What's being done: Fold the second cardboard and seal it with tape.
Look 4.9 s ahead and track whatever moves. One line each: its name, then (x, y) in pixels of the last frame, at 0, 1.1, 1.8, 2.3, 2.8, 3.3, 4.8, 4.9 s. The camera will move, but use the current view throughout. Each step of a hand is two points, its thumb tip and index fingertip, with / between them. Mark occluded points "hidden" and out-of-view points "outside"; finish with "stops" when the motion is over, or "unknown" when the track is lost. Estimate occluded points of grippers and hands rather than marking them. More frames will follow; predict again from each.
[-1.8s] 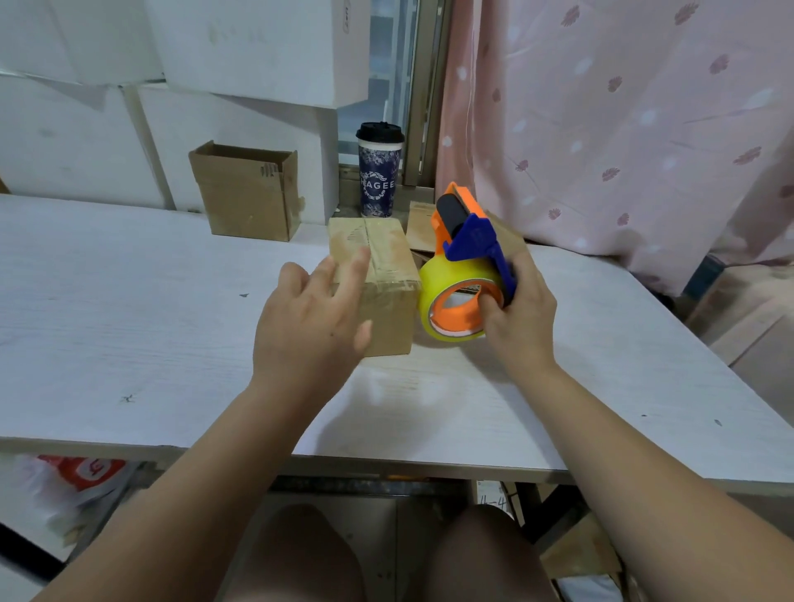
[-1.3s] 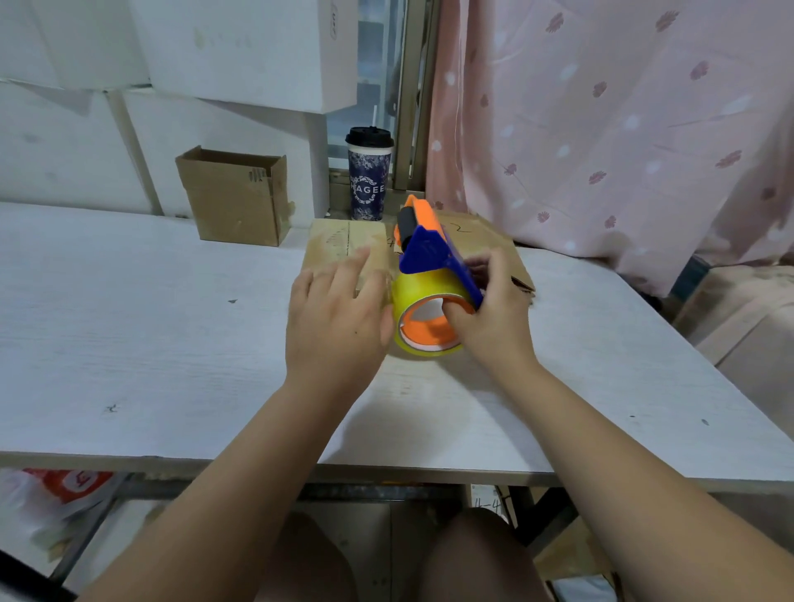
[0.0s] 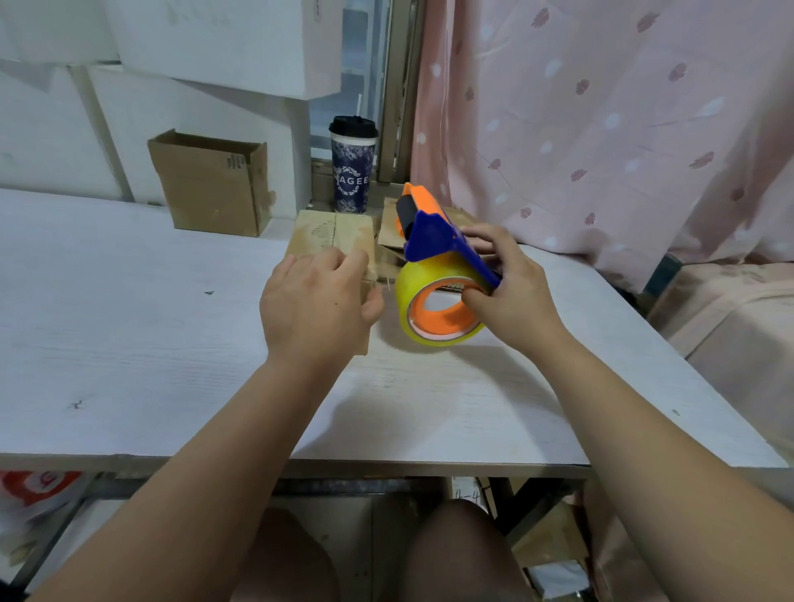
orange and blue tape dispenser with yellow tape roll: (439, 271) (457, 288) (459, 310) (455, 292) (457, 317) (469, 341) (467, 323) (466, 324)
left hand: (366, 293)/(345, 290) (363, 287)/(345, 283) (359, 279)/(344, 277) (391, 313)/(370, 255) (402, 349)/(377, 309) (396, 315)/(376, 311) (347, 282)/(363, 253) (347, 286)/(357, 259)
right hand: (466, 292)/(455, 231) (495, 308)/(474, 243) (497, 321)/(461, 260) (485, 271)/(425, 241) (458, 274)/(405, 272) (485, 333)/(469, 331) (479, 318)/(468, 290) (478, 288)/(460, 255)

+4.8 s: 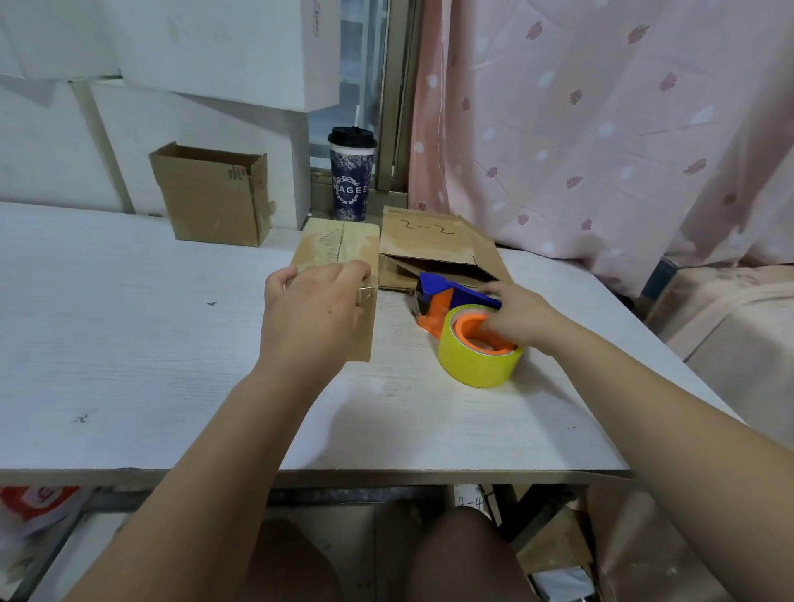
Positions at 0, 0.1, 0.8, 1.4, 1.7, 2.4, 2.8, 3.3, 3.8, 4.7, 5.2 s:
small brown cardboard box: (342, 273) (342, 274) (341, 269) (344, 280) (335, 288) (346, 283) (342, 297) (329, 306) (332, 307) (332, 316) (333, 309)
left hand: (350, 292)/(365, 264) (350, 296)/(360, 269) (356, 283)/(357, 280) (343, 310)/(365, 235) (288, 293)/(295, 277) (292, 298)/(298, 273) (295, 300)/(301, 260) (294, 312)/(296, 286) (312, 314)/(294, 292) (349, 299)/(370, 277) (338, 311)/(352, 272)
right hand: (480, 325)/(468, 297) (479, 295)/(460, 263) (393, 318)/(383, 252) (381, 315)/(355, 274) (368, 316)/(359, 275) (393, 294)/(384, 275) (388, 303)/(378, 290) (376, 322)/(366, 282) (389, 303)/(378, 278) (348, 291)/(338, 282) (365, 306)/(350, 283)

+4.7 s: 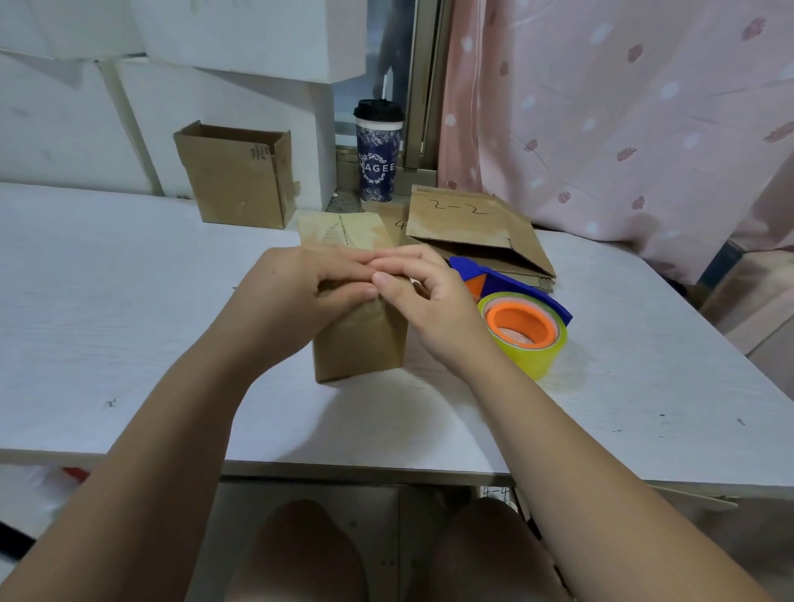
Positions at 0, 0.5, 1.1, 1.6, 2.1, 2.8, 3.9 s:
small brown cardboard box: (355, 304) (357, 296) (352, 293) (342, 291) (342, 285) (271, 305) (284, 300)
left hand: (373, 286)/(396, 262) (361, 299)/(376, 257) (345, 311)/(342, 273) (306, 182)/(319, 187) (309, 179)/(297, 187) (196, 259)/(209, 250) (185, 238)/(159, 183)
right hand: (372, 277)/(362, 267) (391, 293)/(375, 269) (386, 293)/(372, 274) (376, 327)/(379, 330) (407, 266)/(370, 274) (316, 293)/(310, 234) (386, 232)/(389, 207)

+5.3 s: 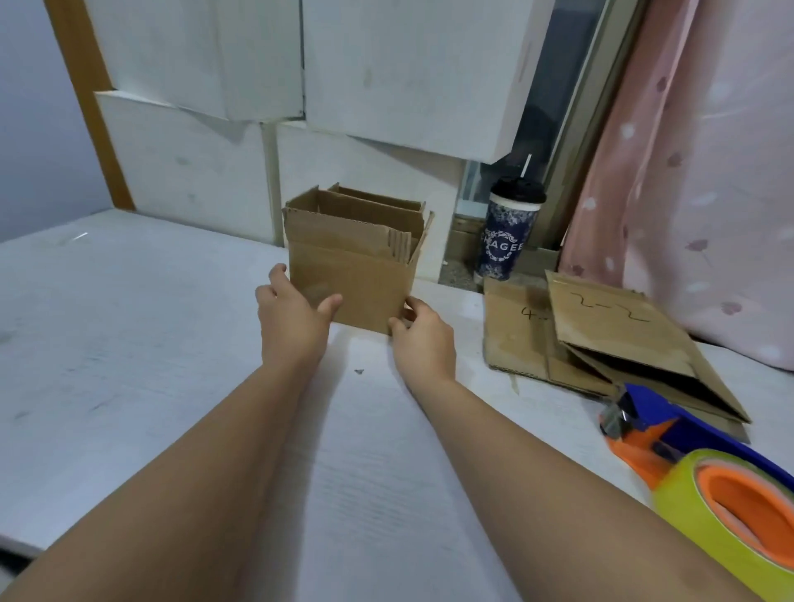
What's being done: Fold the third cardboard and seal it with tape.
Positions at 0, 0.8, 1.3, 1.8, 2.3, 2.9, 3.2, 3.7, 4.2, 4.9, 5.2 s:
cardboard box marked 2-2: (633, 338) (633, 338) (634, 333) (703, 256) (651, 312) (608, 522) (592, 522) (571, 525) (539, 427) (557, 451) (588, 510)
left hand: (335, 295)/(281, 268) (432, 294)/(440, 299) (572, 313)/(542, 315) (584, 292)/(600, 275) (587, 347)/(516, 223) (510, 443)/(467, 319) (499, 431)/(476, 319) (445, 395)/(509, 397) (395, 378)/(448, 390) (499, 522)/(428, 385) (511, 575)/(450, 396)
right hand: (396, 316)/(401, 295) (591, 310)/(571, 310) (710, 385)/(698, 383) (785, 310)/outside (755, 351)/outside (763, 509)/(698, 406) (705, 467)/(704, 386) (704, 488)/(642, 458) (556, 555)/(535, 511) (620, 557)/(665, 424) (673, 575)/(765, 424)

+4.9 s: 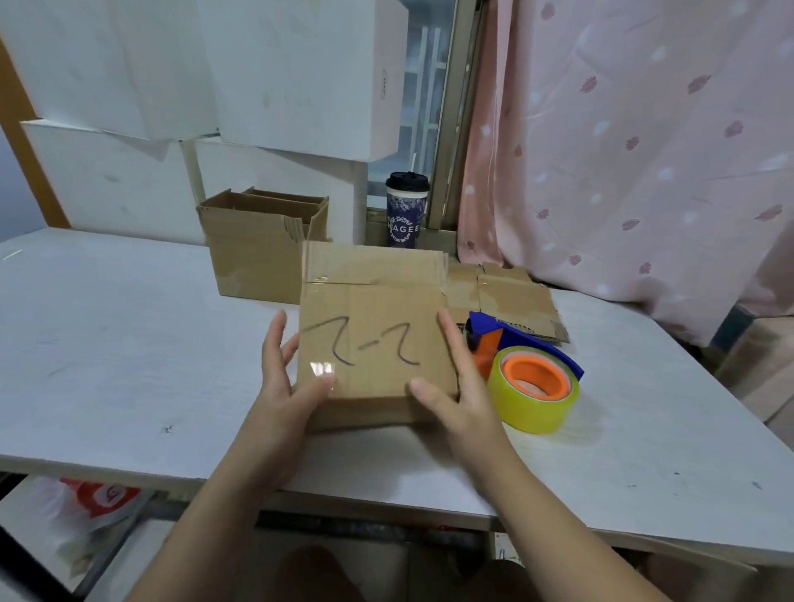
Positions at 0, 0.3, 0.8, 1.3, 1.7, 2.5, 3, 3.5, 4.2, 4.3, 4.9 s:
orange and blue tape dispenser with yellow tape roll: (526, 374) (526, 374) (526, 374) (526, 374) (526, 374) (526, 374) (526, 374) (526, 374) (526, 374) (526, 374) (522, 306)
cardboard box marked 2-2: (375, 335) (393, 364) (406, 373) (411, 366) (417, 357) (416, 353) (413, 352) (419, 358) (417, 364) (420, 365) (426, 366)
left hand: (335, 377)/(294, 308) (347, 411)/(308, 311) (359, 461)/(331, 334) (361, 341)/(348, 282) (355, 317)/(348, 339) (394, 342)/(385, 301) (353, 329)/(347, 283) (353, 329)/(391, 256) (452, 362)/(412, 358) (451, 362)/(411, 358) (459, 357)/(423, 333)
right hand: (406, 385)/(438, 310) (423, 382)/(478, 297) (421, 435)/(457, 340) (410, 431)/(461, 332) (449, 290)/(431, 316) (484, 321)/(464, 302) (465, 342)/(454, 320) (461, 350)/(475, 277) (509, 323)/(508, 294) (533, 352)/(531, 310) (525, 325)/(517, 313)

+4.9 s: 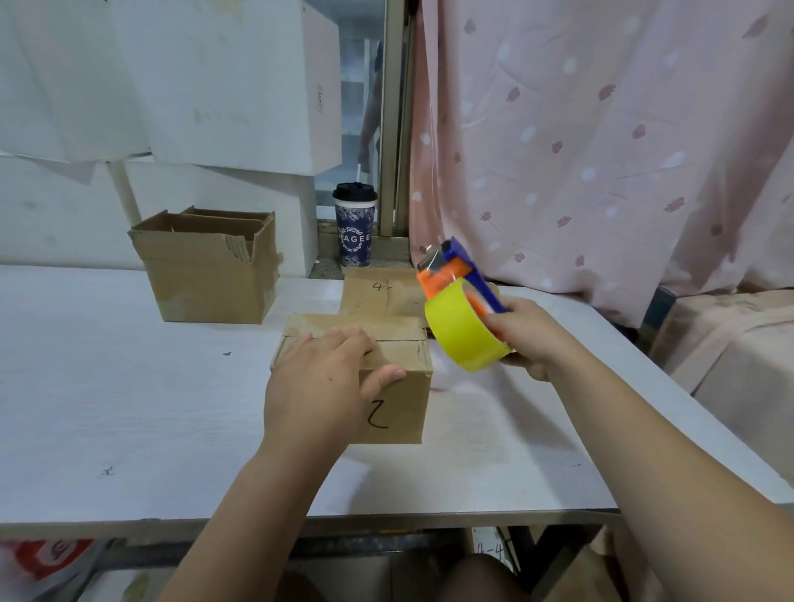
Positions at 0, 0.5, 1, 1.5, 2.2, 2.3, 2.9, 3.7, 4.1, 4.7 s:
orange and blue tape dispenser with yellow tape roll: (462, 308) (387, 236) (351, 265) (339, 273) (342, 263) (346, 261) (323, 266) (304, 271) (303, 280) (279, 285)
cardboard box marked 2-2: (366, 376) (363, 379) (333, 390) stops
left hand: (405, 362)/(374, 342) (330, 333)/(356, 318) (345, 242)/(321, 238) (314, 261)/(295, 250) (261, 262)/(282, 257) (259, 269)/(280, 261) (251, 293)/(268, 277) (262, 315)/(271, 313) (263, 323)/(278, 332) (268, 332)/(283, 353)
right hand: (472, 324)/(463, 314) (413, 244)/(443, 234) (394, 278)/(411, 249) (385, 291)/(402, 250) (394, 298)/(403, 227) (395, 299)/(406, 228) (387, 289)/(384, 227) (388, 289)/(388, 231) (385, 290)/(381, 236) (379, 304)/(372, 235)

